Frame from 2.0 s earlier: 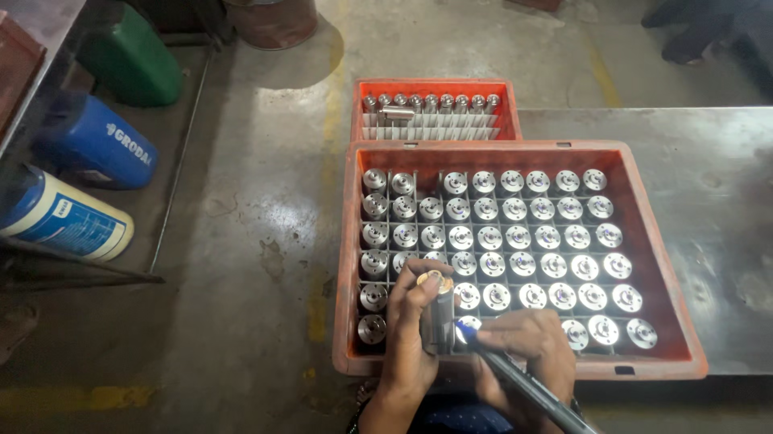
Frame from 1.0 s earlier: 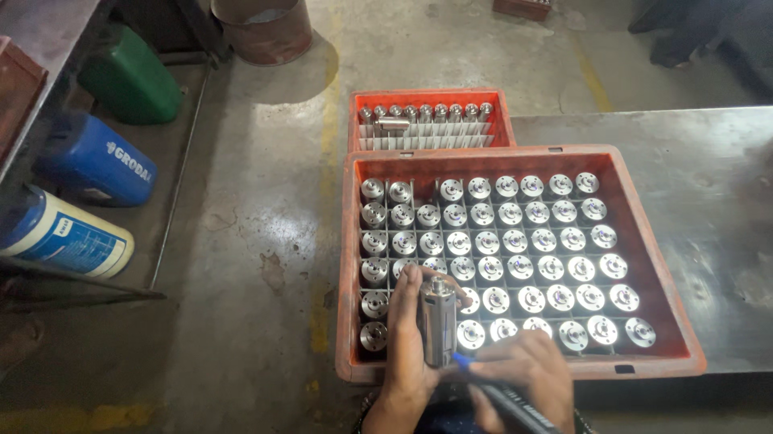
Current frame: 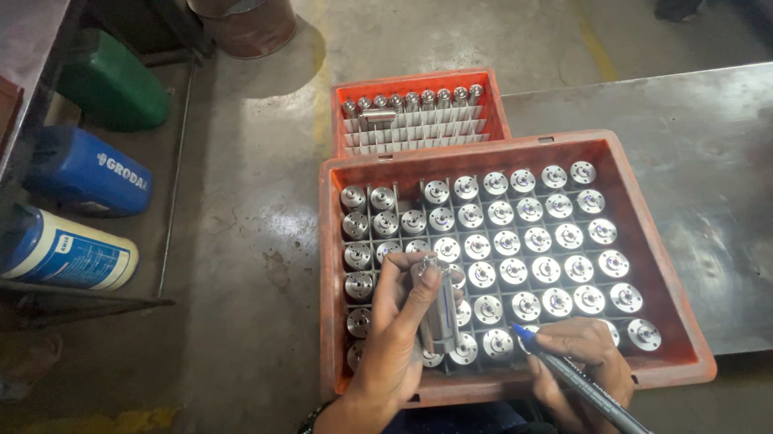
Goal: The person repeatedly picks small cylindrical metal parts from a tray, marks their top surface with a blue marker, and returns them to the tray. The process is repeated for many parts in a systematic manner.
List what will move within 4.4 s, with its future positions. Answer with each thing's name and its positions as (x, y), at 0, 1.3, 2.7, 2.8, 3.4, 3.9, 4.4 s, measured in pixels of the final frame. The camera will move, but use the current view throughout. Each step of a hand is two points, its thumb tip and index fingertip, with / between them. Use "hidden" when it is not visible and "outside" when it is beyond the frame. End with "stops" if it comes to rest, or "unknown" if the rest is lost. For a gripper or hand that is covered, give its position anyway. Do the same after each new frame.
blue marker: (582, 383) (546, 401) (535, 398) (524, 401) (556, 408) (545, 405) (552, 414)
cylindrical metal part: (436, 306) (456, 324) (453, 325) (453, 326) (421, 168) hidden hidden
cylindrical metal part: (436, 192) (436, 192) (436, 192) (436, 192) (436, 192) (436, 192) (438, 237)
left hand: (429, 274)/(428, 265) (441, 296)/(440, 289) (445, 301)/(439, 289) (441, 298)/(437, 288) (447, 186)/(421, 153) (443, 194)/(437, 166) (432, 192)/(455, 156)
right hand: (538, 357)/(551, 337) (496, 372)/(510, 359) (492, 372)/(506, 363) (488, 376)/(500, 371) (517, 380)/(545, 374) (504, 377)/(531, 376) (509, 380)/(530, 380)

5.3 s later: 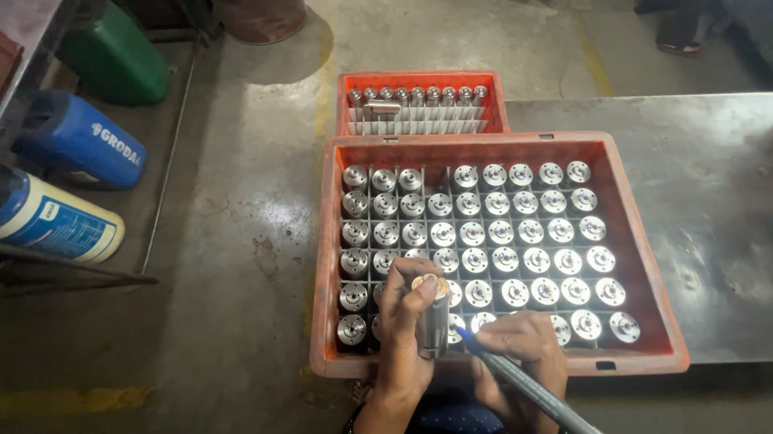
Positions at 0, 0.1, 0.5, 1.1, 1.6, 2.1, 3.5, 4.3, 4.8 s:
blue marker: (529, 386) (524, 386) (521, 389) (574, 382) (571, 360) (570, 363) (514, 394) (618, 372) (613, 374)
cylindrical metal part: (432, 316) (435, 319) (437, 323) (450, 278) hidden hidden (438, 178) stops
cylindrical metal part: (465, 176) (465, 176) (465, 176) (465, 176) (465, 176) (481, 145) (437, 315) (479, 154) (473, 167)
left hand: (425, 287)/(429, 279) (432, 296)/(433, 283) (413, 277)/(439, 280) (462, 257)/(444, 245) (462, 176)/(468, 150) (476, 163)/(477, 119) (418, 269)/(441, 270) (495, 174)/(482, 134) (499, 188)/(499, 147)
right hand: (480, 347)/(493, 331) (474, 345)/(488, 332) (472, 351)/(484, 341) (518, 346)/(535, 332) (529, 332)/(551, 315) (526, 335)/(546, 318) (469, 357)/(482, 344) (552, 326)/(574, 311) (546, 329)/(577, 315)

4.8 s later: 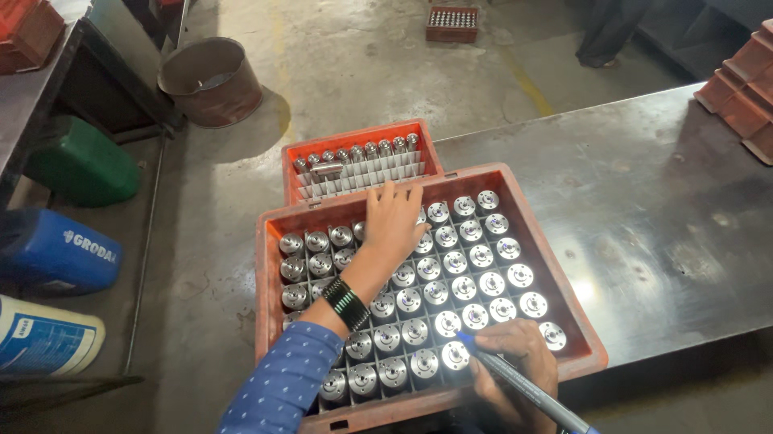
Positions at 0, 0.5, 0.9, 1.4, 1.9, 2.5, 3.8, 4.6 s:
blue marker: (531, 388) (540, 388) (555, 384) (530, 401) outside outside (527, 371) (583, 377)
cylindrical metal part: (418, 216) (353, 219) (392, 353) (388, 351) (387, 367) (394, 365) hidden hidden
left hand: (427, 226)/(416, 191) (341, 244)/(317, 204) (355, 316)/(392, 306) (359, 320)/(395, 310) (371, 330)/(390, 319) (362, 323)/(384, 319) (451, 217)/(444, 180) (439, 214)/(454, 199)
right hand: (473, 356)/(489, 339) (479, 361)/(491, 338) (484, 364)/(487, 338) (451, 376)/(454, 350) (421, 401)/(424, 387) (423, 392)/(427, 379) (507, 355)/(521, 346) (519, 332)/(529, 315)

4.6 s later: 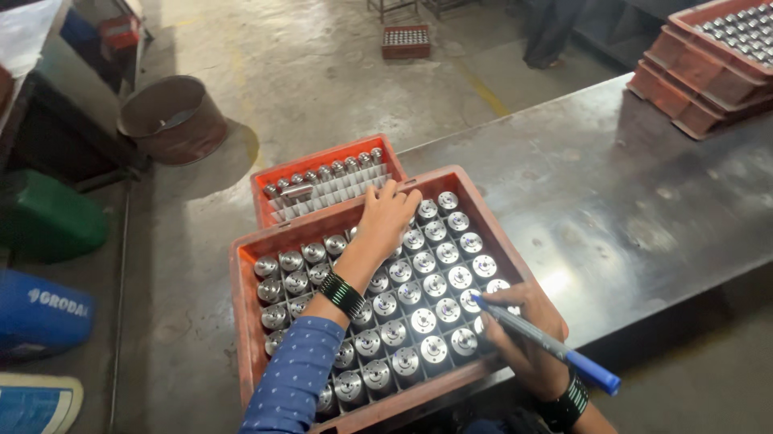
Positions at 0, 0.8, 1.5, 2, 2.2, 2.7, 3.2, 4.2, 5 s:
blue marker: (546, 344) (572, 336) (523, 365) (535, 367) (555, 345) (535, 342) (537, 340) (520, 372) (558, 355)
cylindrical metal part: (407, 217) (439, 316) (434, 335) (434, 331) (403, 225) (404, 219) stops
cylindrical metal part: (426, 209) (426, 209) (426, 209) (426, 209) (426, 209) (426, 209) (406, 170) (446, 331) (447, 324)
left hand: (406, 217)/(417, 201) (413, 284)/(422, 281) (399, 304)/(425, 297) (424, 295)/(420, 288) (424, 239)/(399, 220) (434, 208)/(423, 184) (403, 195)/(380, 160) (422, 298)/(433, 287) (449, 287)/(434, 279)
right hand: (486, 313)/(492, 295) (503, 331)/(508, 308) (474, 353)/(477, 333) (486, 354)/(493, 335) (504, 332)/(509, 309) (492, 330)/(503, 309) (498, 334)/(508, 312) (475, 355)/(482, 337) (503, 347)/(507, 325)

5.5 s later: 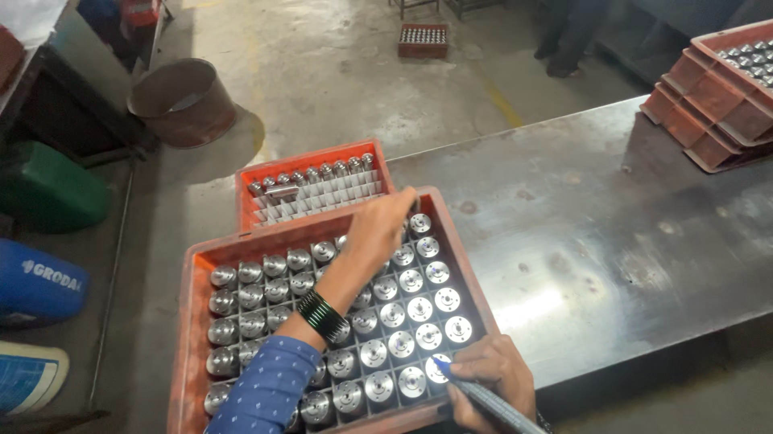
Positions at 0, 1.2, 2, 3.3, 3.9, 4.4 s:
blue marker: (493, 403) (509, 387) (460, 433) (470, 403) (504, 398) (479, 410)
cylindrical metal part: (406, 210) (397, 232) stops
cylindrical metal part: (420, 223) (392, 355) (396, 371) (422, 223) stops
cylindrical metal part: (428, 247) (428, 247) (428, 247) hidden (364, 302) (403, 363)
left hand: (407, 215)/(410, 196) (361, 328)/(383, 318) (375, 332)/(392, 326) (441, 259)/(435, 231) (341, 289)/(372, 273) (391, 335)/(403, 323)
right hand: (456, 381)/(464, 365) (457, 374)/(461, 349) (427, 406)/(428, 391) (442, 385)/(461, 380) (462, 386)/(468, 366) (440, 389)/(442, 371)

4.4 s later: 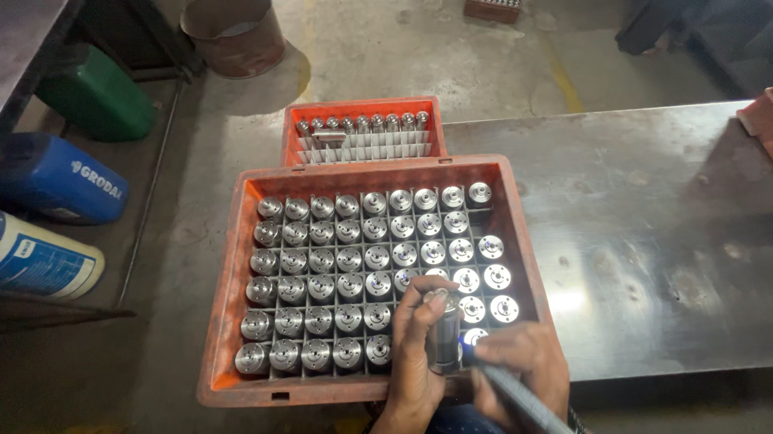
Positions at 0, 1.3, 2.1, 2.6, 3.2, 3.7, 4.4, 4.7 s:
blue marker: (519, 394) (538, 399) (527, 397) (540, 387) (512, 405) (500, 408) (515, 227) (504, 231)
cylindrical metal part: (443, 330) (494, 206) (490, 210) (490, 210) (490, 210) (490, 210) (480, 220) (485, 223)
cylindrical metal part: (455, 222) hidden (461, 199) (417, 318) (428, 340) (420, 339) (451, 223) (452, 223)
left hand: (437, 300)/(448, 290) (504, 215)/(506, 175) (452, 204)/(442, 175) (387, 286)/(411, 272) (408, 297)/(425, 292) (395, 291)/(414, 295) (449, 224)/(451, 199) (433, 237)/(422, 202)
right hand: (477, 364)/(486, 347) (499, 367)/(519, 356) (495, 371)/(509, 357) (489, 368)/(497, 347) (466, 369)/(473, 358) (463, 375)/(465, 363) (490, 219)/(503, 197) (480, 220)/(494, 197)

